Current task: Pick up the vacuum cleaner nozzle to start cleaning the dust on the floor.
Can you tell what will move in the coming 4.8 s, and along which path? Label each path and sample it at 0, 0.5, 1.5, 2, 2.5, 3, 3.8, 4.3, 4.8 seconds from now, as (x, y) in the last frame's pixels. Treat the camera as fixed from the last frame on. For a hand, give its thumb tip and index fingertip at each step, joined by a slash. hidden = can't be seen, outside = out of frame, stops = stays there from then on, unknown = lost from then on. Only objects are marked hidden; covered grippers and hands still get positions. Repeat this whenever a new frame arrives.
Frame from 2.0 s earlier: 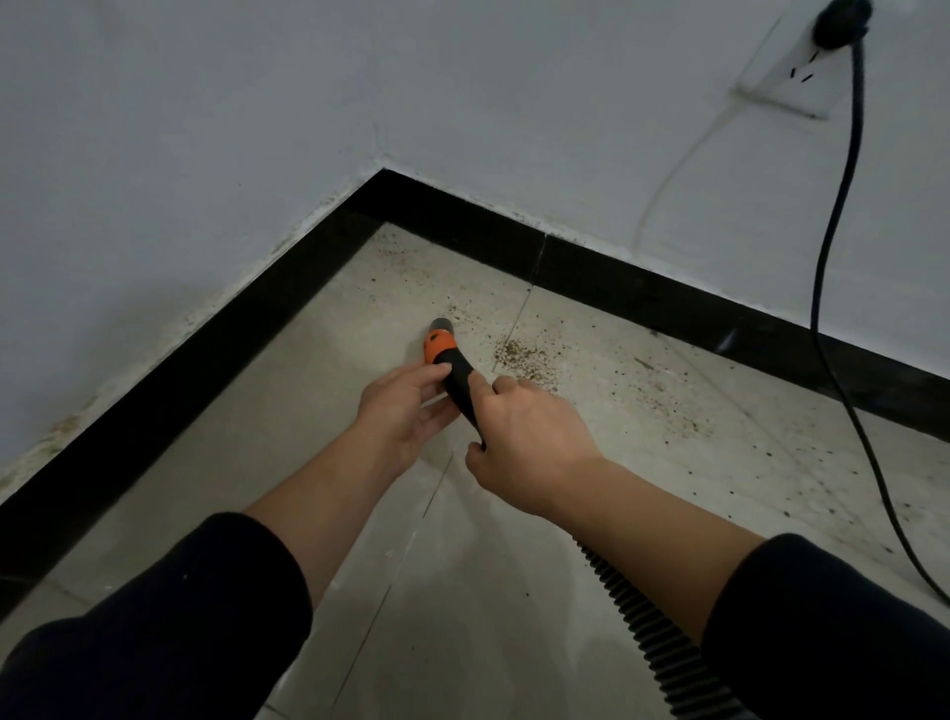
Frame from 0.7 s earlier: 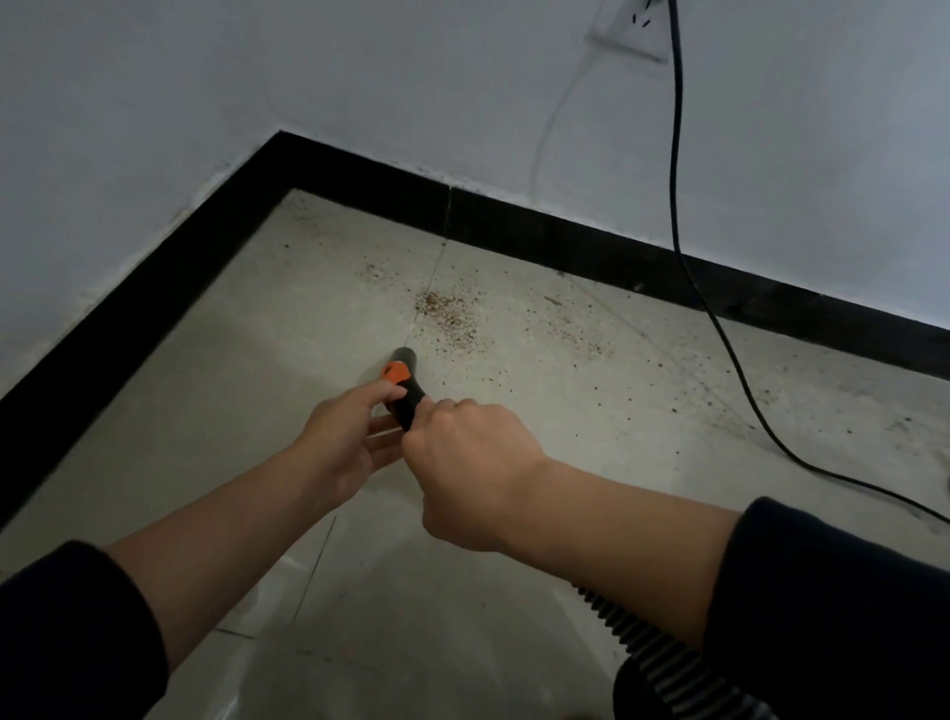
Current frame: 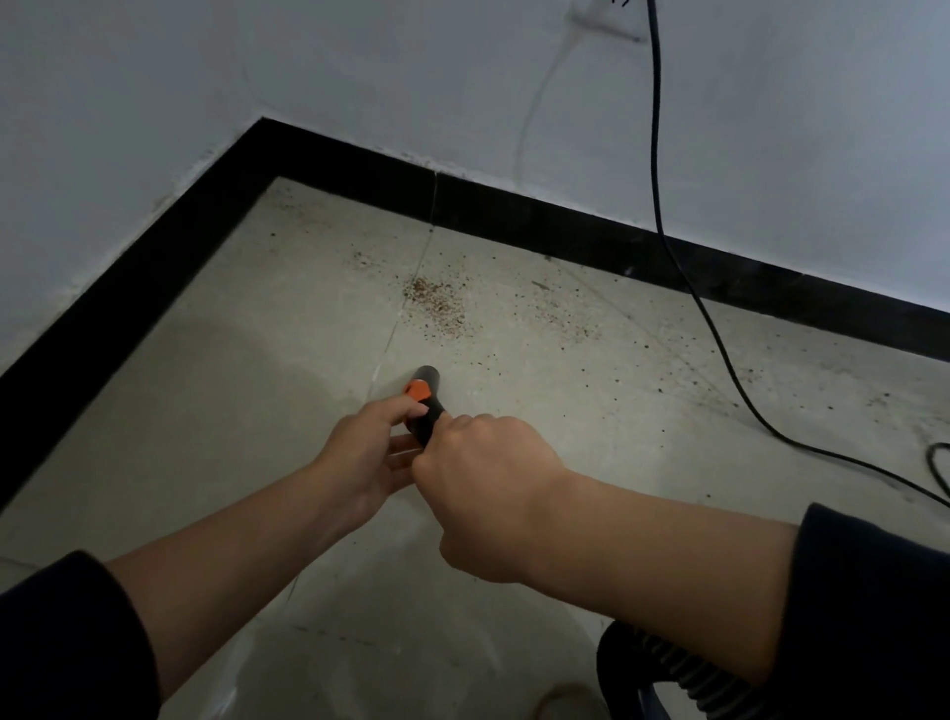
black and orange vacuum nozzle with hose: (427, 410) (469, 427) (450, 389) (425, 365) (450, 364) (488, 373) (420, 343) (396, 334) (426, 335)
left hand: (427, 409)/(432, 412) (468, 431)/(467, 433) (452, 389)/(460, 388) (426, 365)/(434, 365) (452, 364)/(462, 368) (488, 371)/(497, 377) (423, 341)/(433, 346) (399, 331)/(406, 334) (428, 333)/(436, 336)
right hand: (446, 496)/(437, 475) (491, 519)/(473, 479) (466, 464)/(455, 420) (447, 436)/(431, 373) (463, 431)/(453, 361) (494, 440)/(490, 398) (437, 406)/(430, 347) (415, 399)/(411, 334) (444, 399)/(441, 329)

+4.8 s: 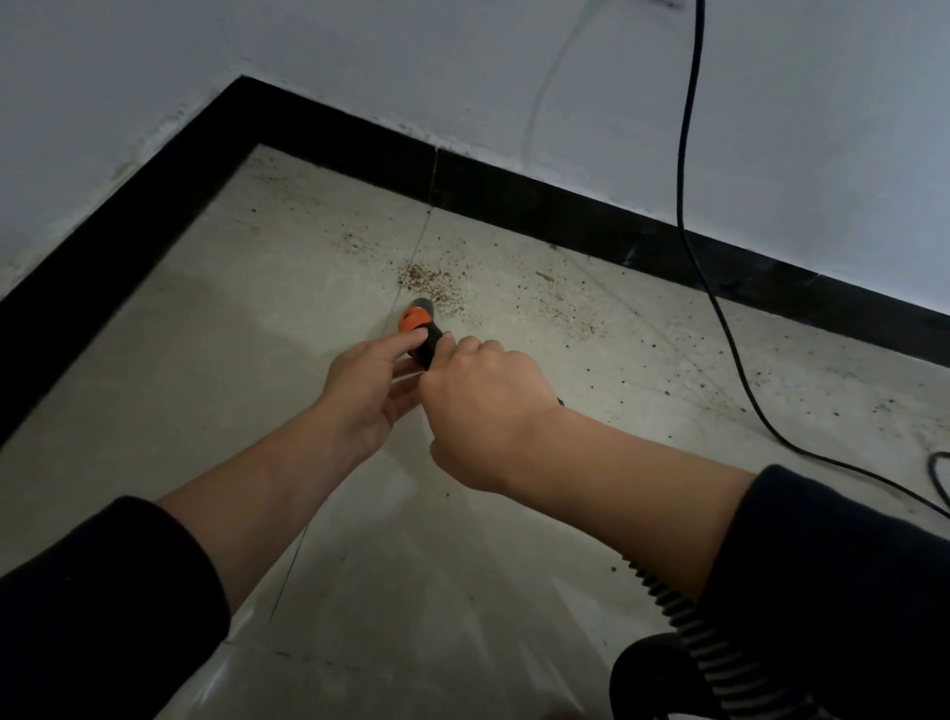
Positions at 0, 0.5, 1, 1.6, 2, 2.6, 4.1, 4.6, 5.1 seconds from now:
black and orange vacuum nozzle with hose: (426, 337) (462, 349) (458, 343) (404, 320) (379, 310) (405, 313) (388, 302) (341, 278) (337, 265)
left hand: (427, 333)/(436, 336) (461, 344)/(471, 349) (460, 340)/(468, 342) (406, 320)/(414, 321) (381, 310)/(383, 310) (404, 310)/(409, 314) (388, 306)/(396, 305) (338, 280)/(345, 275) (334, 267)/(342, 271)
right hand: (446, 413)/(443, 333) (481, 430)/(472, 358) (473, 423)/(465, 352) (423, 391)/(418, 328) (394, 378)/(392, 310) (419, 382)/(417, 317) (405, 357)/(399, 291) (358, 332)/(351, 258) (357, 320)/(351, 243)

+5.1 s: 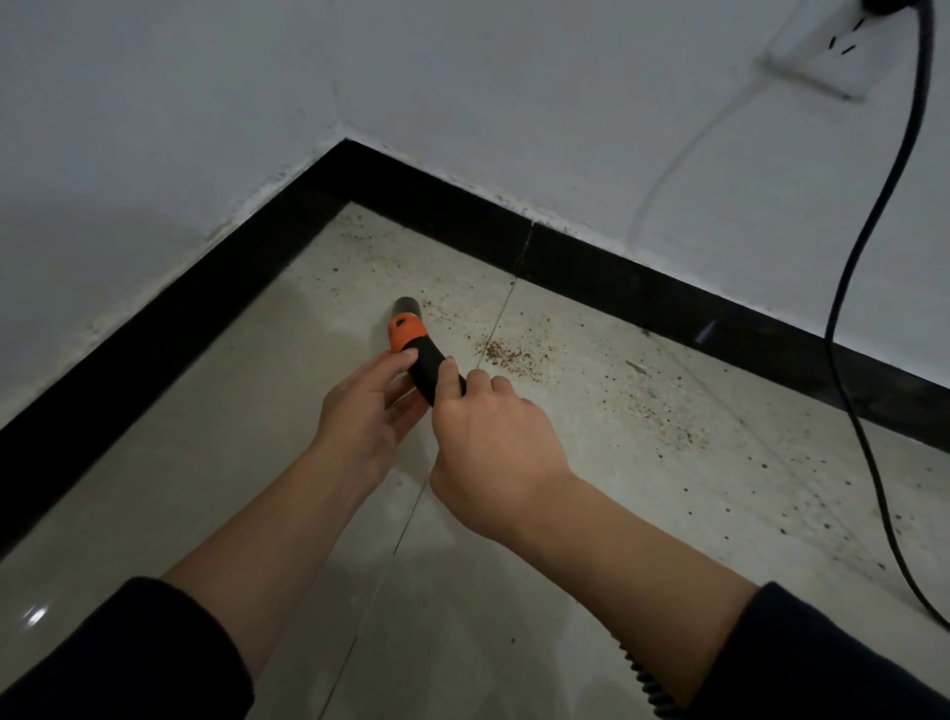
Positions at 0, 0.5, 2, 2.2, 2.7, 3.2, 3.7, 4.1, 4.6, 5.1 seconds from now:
black and orange vacuum nozzle with hose: (423, 356) (445, 369) (468, 383) (441, 360) (432, 345) (390, 343) (343, 336) (317, 325) (298, 314) (334, 320)
left hand: (418, 356)/(424, 355) (440, 370)/(449, 370) (464, 380)/(473, 383) (439, 357)/(445, 359) (429, 345)/(436, 348) (384, 336)/(383, 337) (341, 330)/(341, 333) (311, 319)/(313, 323) (295, 310)/(292, 314) (329, 313)/(334, 320)
right hand: (440, 431)/(445, 338) (460, 443)/(463, 345) (487, 457)/(488, 362) (462, 430)/(462, 336) (447, 413)/(452, 328) (408, 404)/(409, 318) (368, 394)/(360, 318) (341, 380)/(332, 306) (317, 360)/(314, 297) (345, 371)/(349, 298)

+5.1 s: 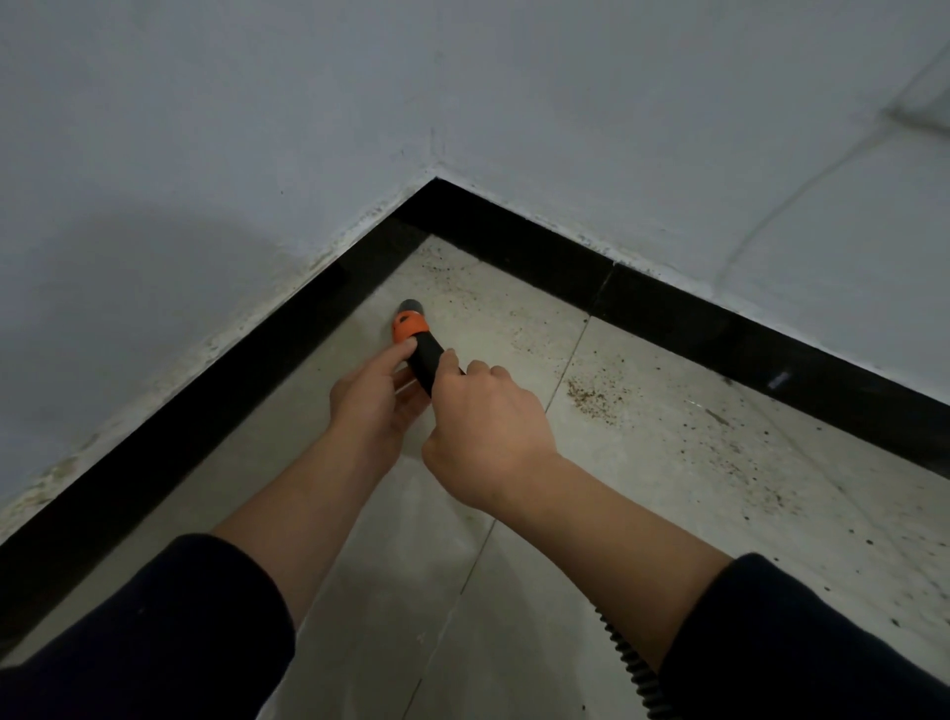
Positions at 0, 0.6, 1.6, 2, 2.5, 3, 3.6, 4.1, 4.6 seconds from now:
black and orange vacuum nozzle with hose: (425, 352) (446, 348) (433, 316) (461, 322) (495, 328) (535, 363) (560, 371) (545, 347) (536, 336)
left hand: (418, 344)/(419, 350) (439, 342)/(442, 351) (427, 318)/(410, 327) (451, 325)/(442, 336) (486, 330)/(472, 338) (522, 362)/(511, 367) (549, 368)/(541, 378) (533, 344)/(525, 352) (528, 329)/(519, 340)
right hand: (437, 403)/(444, 332) (459, 400)/(466, 337) (462, 371)/(459, 318) (485, 379)/(486, 338) (525, 378)/(519, 343) (566, 421)/(562, 379) (599, 419)/(588, 376) (578, 391)/(573, 348) (566, 379)/(560, 335)

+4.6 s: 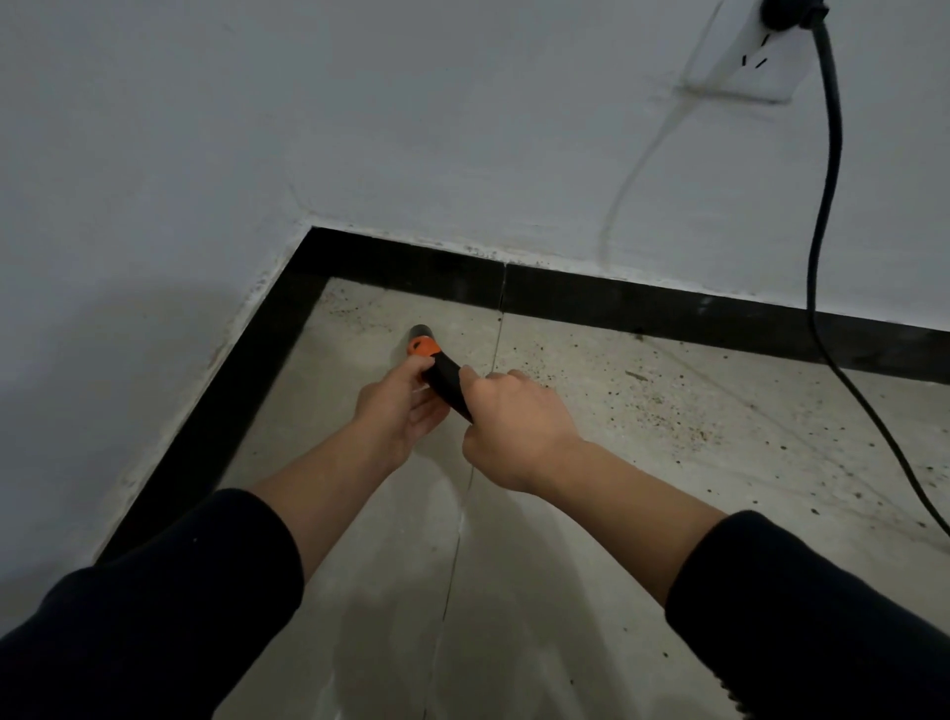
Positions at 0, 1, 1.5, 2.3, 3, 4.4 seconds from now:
black and orange vacuum nozzle with hose: (441, 371) (376, 368) (353, 353) (338, 330) (352, 324) (342, 328)
left hand: (435, 362)/(434, 370) (372, 348)/(371, 364) (351, 336)/(351, 352) (336, 320)/(335, 335) (350, 316)/(352, 328) (341, 318)/(343, 332)
right hand: (471, 412)/(458, 369) (403, 403)/(394, 371) (377, 391)/(369, 359) (357, 365)/(352, 329) (370, 358)/(366, 309) (359, 359)/(357, 315)

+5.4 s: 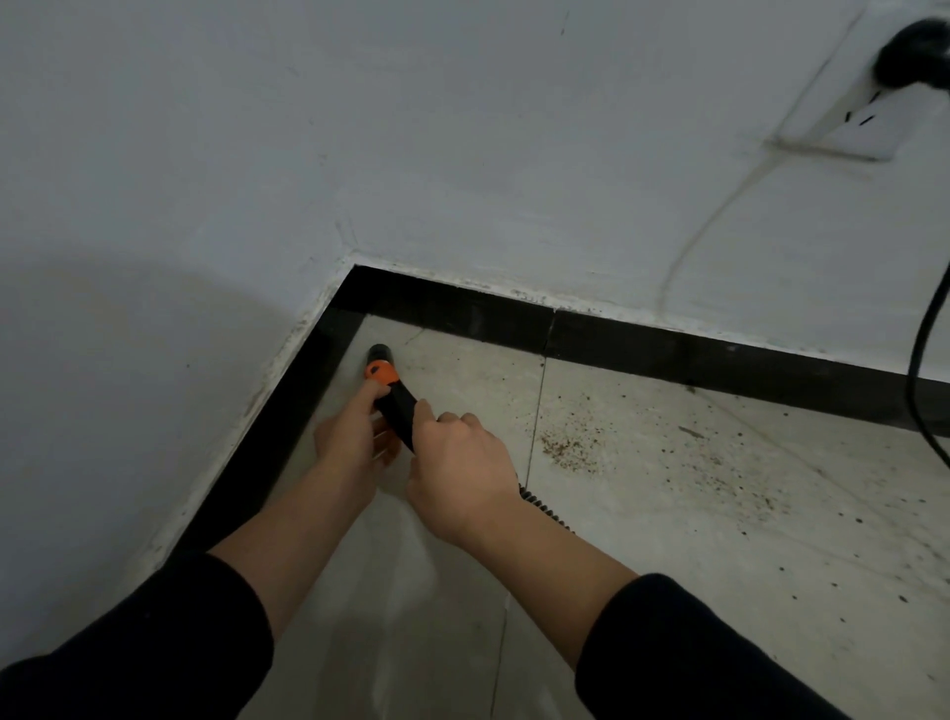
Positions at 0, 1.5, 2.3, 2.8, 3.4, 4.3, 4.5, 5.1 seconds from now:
black and orange vacuum nozzle with hose: (395, 398) (454, 416) (484, 417) (523, 437) (503, 409) (515, 399) (536, 408) (558, 409)
left hand: (391, 390)/(392, 398) (450, 397)/(444, 411) (475, 403)/(475, 415) (514, 423)/(509, 433) (494, 395)/(489, 407) (505, 388)/(504, 400) (527, 397)/(526, 409) (548, 398)/(542, 409)
right hand: (414, 445)/(416, 391) (481, 459)/(477, 423) (509, 467)/(506, 424) (555, 496)/(552, 450) (530, 455)/(527, 420) (541, 445)/(538, 408) (564, 456)/(560, 416) (586, 458)/(583, 422)

